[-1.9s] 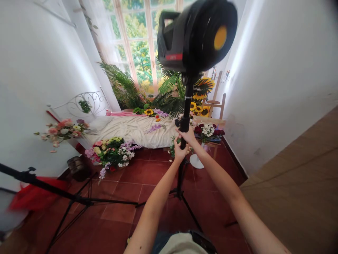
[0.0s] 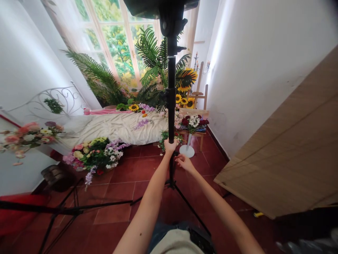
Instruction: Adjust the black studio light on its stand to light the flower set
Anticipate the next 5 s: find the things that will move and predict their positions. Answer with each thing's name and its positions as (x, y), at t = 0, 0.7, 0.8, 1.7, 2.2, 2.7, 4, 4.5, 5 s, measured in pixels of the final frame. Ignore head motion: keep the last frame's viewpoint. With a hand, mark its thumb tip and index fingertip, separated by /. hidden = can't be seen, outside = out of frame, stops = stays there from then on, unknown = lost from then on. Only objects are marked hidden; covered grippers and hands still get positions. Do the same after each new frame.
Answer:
black LED studio light with handle and stand: (165, 7) outside outside (164, 5) (164, 4) (164, 10) hidden hidden hidden
right hand: (175, 157)/(176, 158) (175, 157)/(176, 158) (175, 155)/(177, 157) (176, 155)/(179, 153) (175, 154)/(180, 155) (176, 151)/(177, 157) (166, 158)/(170, 162) (75, 208)/(80, 207) outside

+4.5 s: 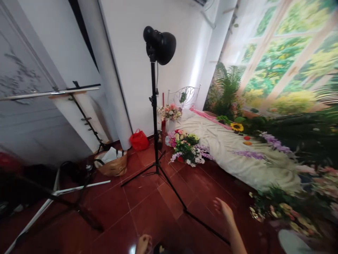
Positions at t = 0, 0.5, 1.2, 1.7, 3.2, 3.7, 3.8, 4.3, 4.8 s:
black dome reflector lamp with stand: (160, 46) (160, 46) (160, 47) (160, 47) (161, 49) (162, 48) (161, 46) (160, 64) (158, 87)
right hand: (219, 199)/(217, 199) (165, 165)/(164, 167) (160, 134)/(160, 129) (159, 131)/(159, 129) (159, 130)/(158, 129) unknown

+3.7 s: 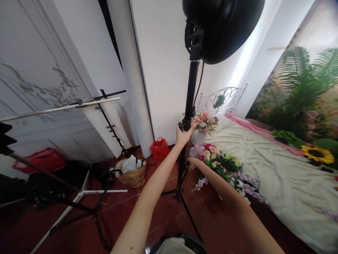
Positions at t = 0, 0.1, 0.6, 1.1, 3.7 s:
black dome reflector lamp with stand: (222, 25) (221, 21) (213, 61) (201, 106) (203, 108)
left hand: (195, 126)/(192, 125) (195, 126)/(191, 125) (192, 137)/(189, 138) (190, 155)/(187, 155) (189, 157)/(187, 158)

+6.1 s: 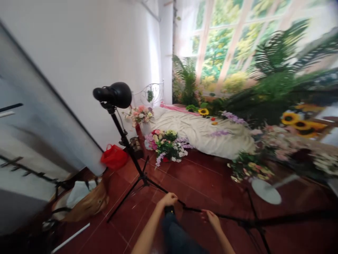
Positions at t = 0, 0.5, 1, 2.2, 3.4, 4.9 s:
left hand: (177, 199)/(179, 200) (261, 241)/(260, 241) outside outside outside outside
right hand: (207, 210)/(204, 211) outside/(283, 249) outside outside outside outside

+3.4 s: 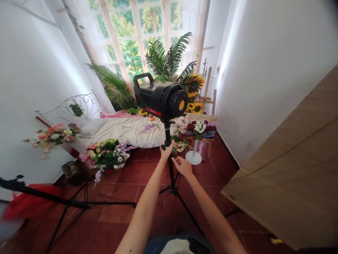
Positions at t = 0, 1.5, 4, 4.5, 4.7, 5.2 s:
left hand: (174, 141)/(172, 145) (173, 141)/(172, 145) outside outside outside outside
right hand: (174, 159)/(177, 164) (171, 160)/(176, 162) (63, 168)/(62, 173) (1, 184)/(6, 185) outside/(1, 186) outside/(0, 186)

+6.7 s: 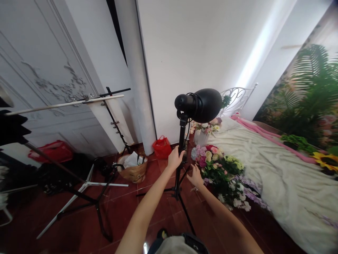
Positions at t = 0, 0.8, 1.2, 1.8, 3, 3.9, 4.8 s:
black dome reflector lamp with stand: (200, 105) (204, 95) (218, 29) (219, 26) (222, 33) (224, 33) (221, 37)
left hand: (184, 151)/(181, 147) (182, 164)/(180, 158) (185, 157)/(183, 158) (186, 155)/(183, 157) (185, 156)/(184, 158) stops
right hand: (189, 175)/(191, 165) (175, 154)/(178, 154) (176, 124)/(178, 126) (176, 122)/(178, 125) (187, 156)/(186, 152) (191, 160)/(190, 156) (189, 160)/(190, 156)

